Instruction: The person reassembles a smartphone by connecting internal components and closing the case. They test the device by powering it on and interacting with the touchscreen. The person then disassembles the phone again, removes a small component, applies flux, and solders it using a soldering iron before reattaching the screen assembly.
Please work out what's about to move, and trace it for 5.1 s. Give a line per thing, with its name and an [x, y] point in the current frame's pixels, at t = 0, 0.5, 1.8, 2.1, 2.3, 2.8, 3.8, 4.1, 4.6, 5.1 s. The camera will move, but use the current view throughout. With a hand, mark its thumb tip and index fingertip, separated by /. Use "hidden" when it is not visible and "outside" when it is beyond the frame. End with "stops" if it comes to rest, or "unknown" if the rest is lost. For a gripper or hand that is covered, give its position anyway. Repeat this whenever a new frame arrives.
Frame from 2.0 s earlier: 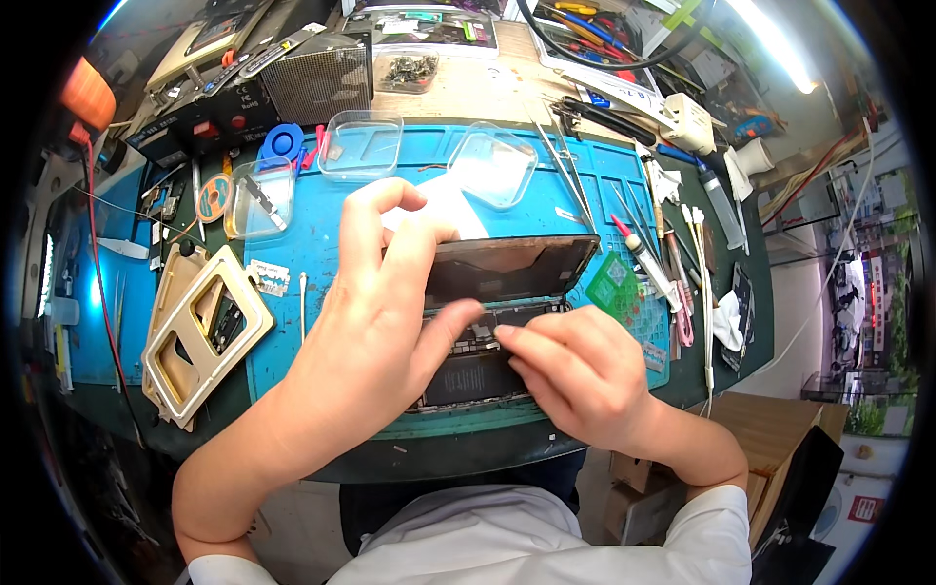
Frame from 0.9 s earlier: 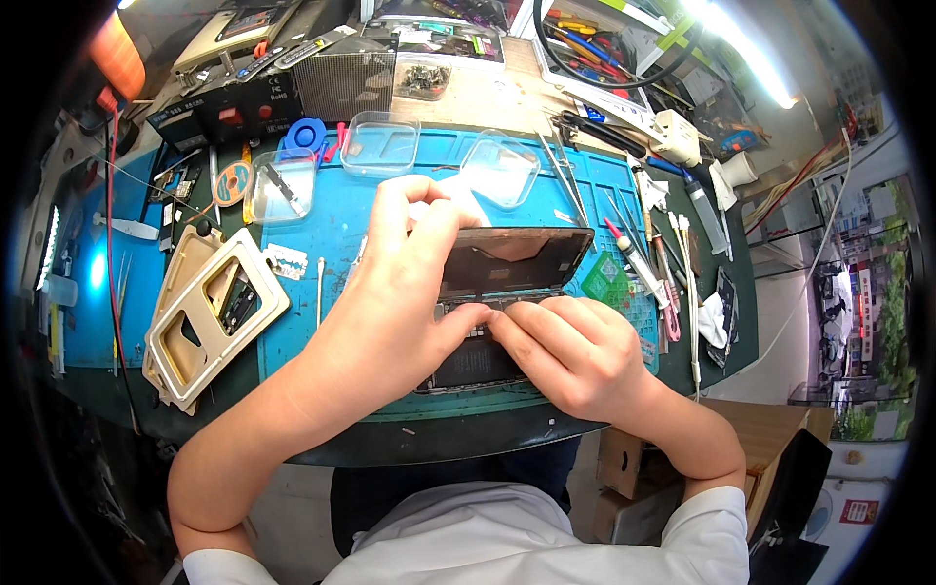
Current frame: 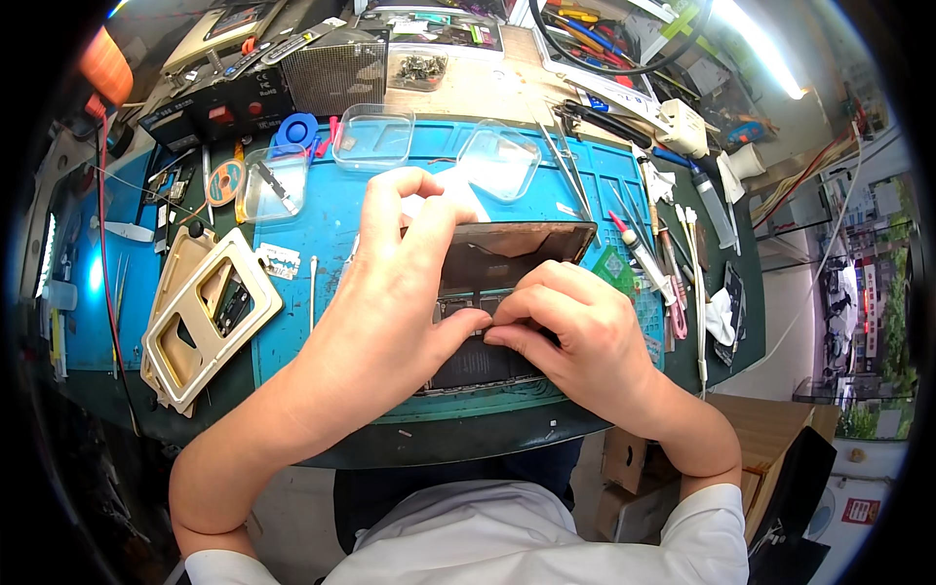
left hand: [467, 314]/[469, 215] [463, 319]/[475, 222] [454, 322]/[476, 237] [450, 323]/[470, 240] stops
right hand: [499, 338]/[513, 322] [524, 360]/[515, 338] [532, 374]/[509, 339] [532, 374]/[509, 339] [531, 374]/[508, 338] stops

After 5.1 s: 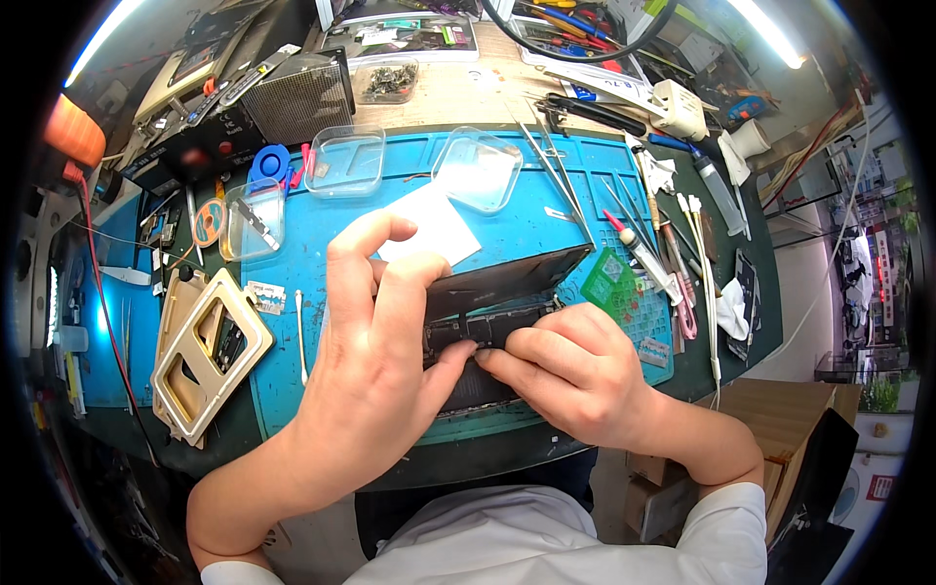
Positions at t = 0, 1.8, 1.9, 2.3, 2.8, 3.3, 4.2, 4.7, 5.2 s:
black smartphone: [490, 328] [486, 331] [487, 330] [489, 340] [487, 349] [486, 355] [476, 359] [478, 364] [481, 365]
left hand: [438, 342]/[439, 266] [413, 323]/[441, 259] [414, 323]/[441, 259] [408, 307]/[422, 264] [437, 386]/[445, 321] [433, 420]/[469, 317] [393, 421]/[429, 290] [401, 427]/[415, 277] [401, 436]/[408, 275]
right hand: [525, 385]/[499, 354] [502, 394]/[483, 360] [502, 393]/[483, 360] [590, 289]/[603, 218] [584, 318]/[577, 308] [568, 376]/[569, 360] [614, 332]/[628, 302] [612, 332]/[625, 299] [608, 334]/[620, 300]

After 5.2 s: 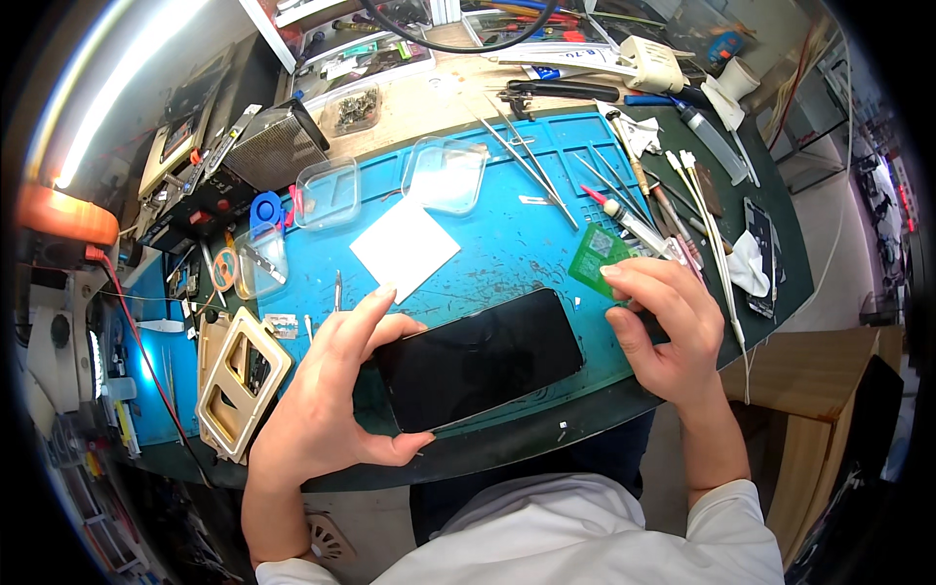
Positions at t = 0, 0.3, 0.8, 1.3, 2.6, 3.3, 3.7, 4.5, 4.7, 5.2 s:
left hand: [419, 434]/[393, 287] [421, 438]/[394, 286] [424, 443]/[403, 291] [423, 443]/[414, 320] [408, 434]/[398, 308] [410, 431]/[405, 300] stops
right hand: [605, 313]/[608, 277] [583, 310]/[573, 264] [512, 303]/[471, 251] [560, 196]/[543, 171] [568, 169]/[558, 147] [594, 145]/[581, 121] [594, 144]/[581, 116] [594, 145]/[582, 117] [594, 146]/[579, 116] [571, 166]/[557, 130]

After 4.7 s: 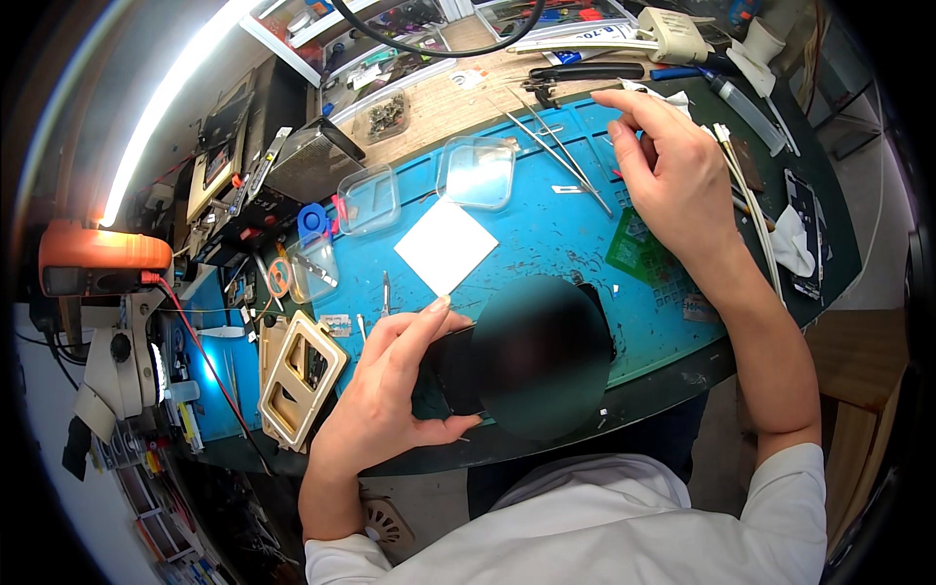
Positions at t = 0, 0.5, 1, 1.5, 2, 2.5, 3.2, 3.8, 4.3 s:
black smartphone: [521, 352] [521, 349] [524, 331] [494, 256] [459, 268] [465, 301] [458, 300] [451, 308] [445, 302]
right hand: [621, 128]/[602, 99] [599, 152]/[579, 117] [497, 285]/[493, 277] [492, 184]/[468, 209] [499, 218]/[468, 217] [512, 212]/[487, 188] [515, 203]/[489, 173] [467, 338]/[461, 133] [486, 287]/[479, 116]

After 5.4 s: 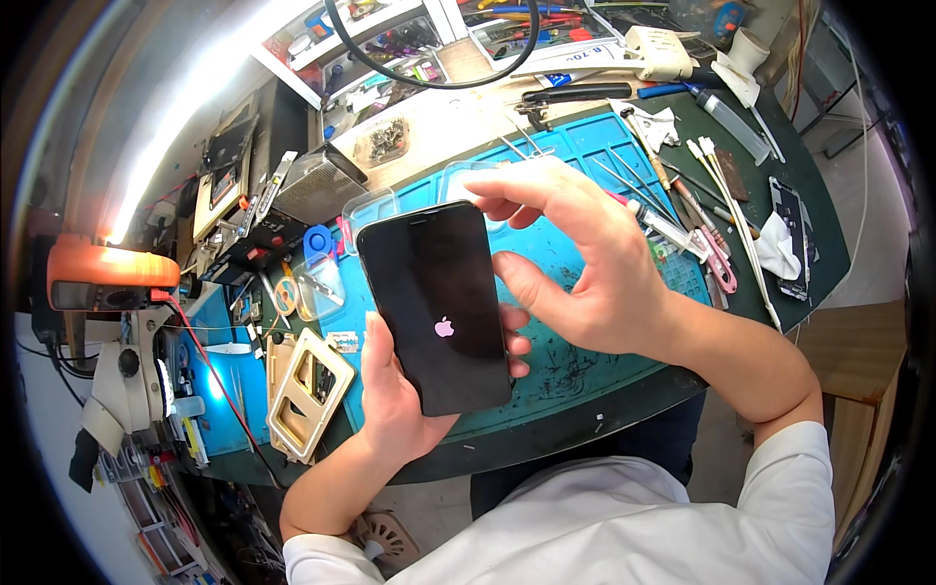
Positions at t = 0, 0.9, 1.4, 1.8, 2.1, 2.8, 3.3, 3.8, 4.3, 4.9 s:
black smartphone: [437, 313] [438, 316] [444, 318] [445, 316] [445, 314] [440, 307] [446, 310] [450, 315] [456, 319] [457, 319]
left hand: [347, 303]/[481, 275] [348, 319]/[482, 282] [356, 306]/[476, 275] [372, 294]/[462, 268] [365, 293]/[468, 270] [365, 293]/[468, 266] [367, 296]/[475, 269] [377, 301]/[477, 266] [384, 307]/[493, 280] [389, 312]/[501, 290]
right hand: [508, 255]/[469, 180] [500, 257]/[476, 191] [503, 255]/[477, 185] [503, 259]/[481, 201] [505, 244]/[475, 202] [507, 244]/[476, 207] [511, 239]/[479, 199] [512, 241]/[481, 200] [505, 255]/[490, 220] [506, 251]/[496, 227]

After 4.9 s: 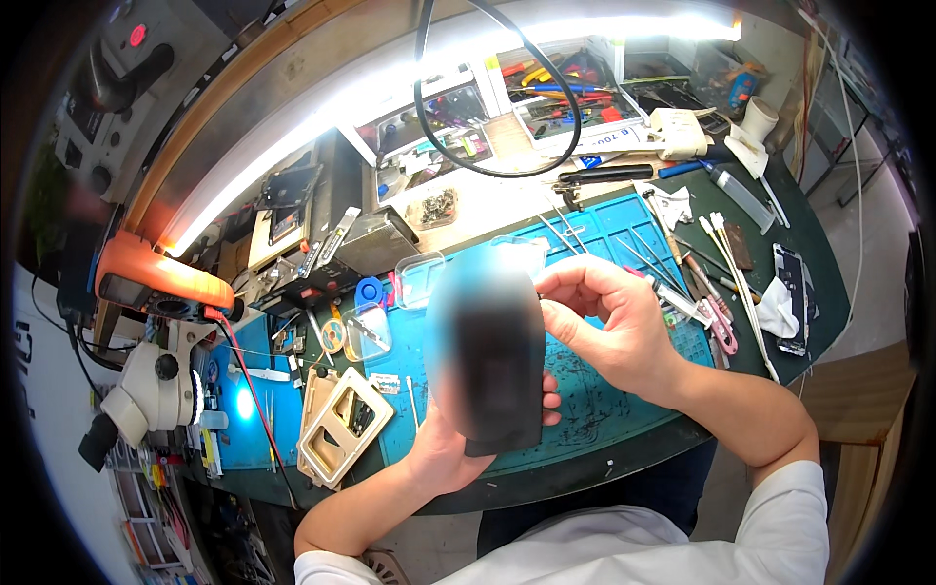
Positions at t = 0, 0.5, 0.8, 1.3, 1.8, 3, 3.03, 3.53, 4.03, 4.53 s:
black smartphone: [494, 371] [495, 376] [495, 381] [494, 379] [480, 365] [479, 356] [479, 356] [467, 349] stops
left hand: [441, 360]/[532, 349] [419, 362]/[533, 351] [416, 366]/[535, 358] [410, 365]/[531, 356] [406, 344]/[509, 334] [406, 339]/[505, 321] [405, 339]/[504, 321] [404, 334]/[492, 315] [405, 336]/[487, 319] [409, 337]/[486, 322]
right hand: [540, 317]/[533, 296] [555, 288]/[536, 282] [570, 258]/[540, 276] [544, 296]/[535, 304] [534, 313]/[523, 304] [538, 312]/[519, 291] [538, 313]/[520, 290] [521, 427]/[477, 363] [521, 418]/[473, 369] [519, 420]/[473, 374]

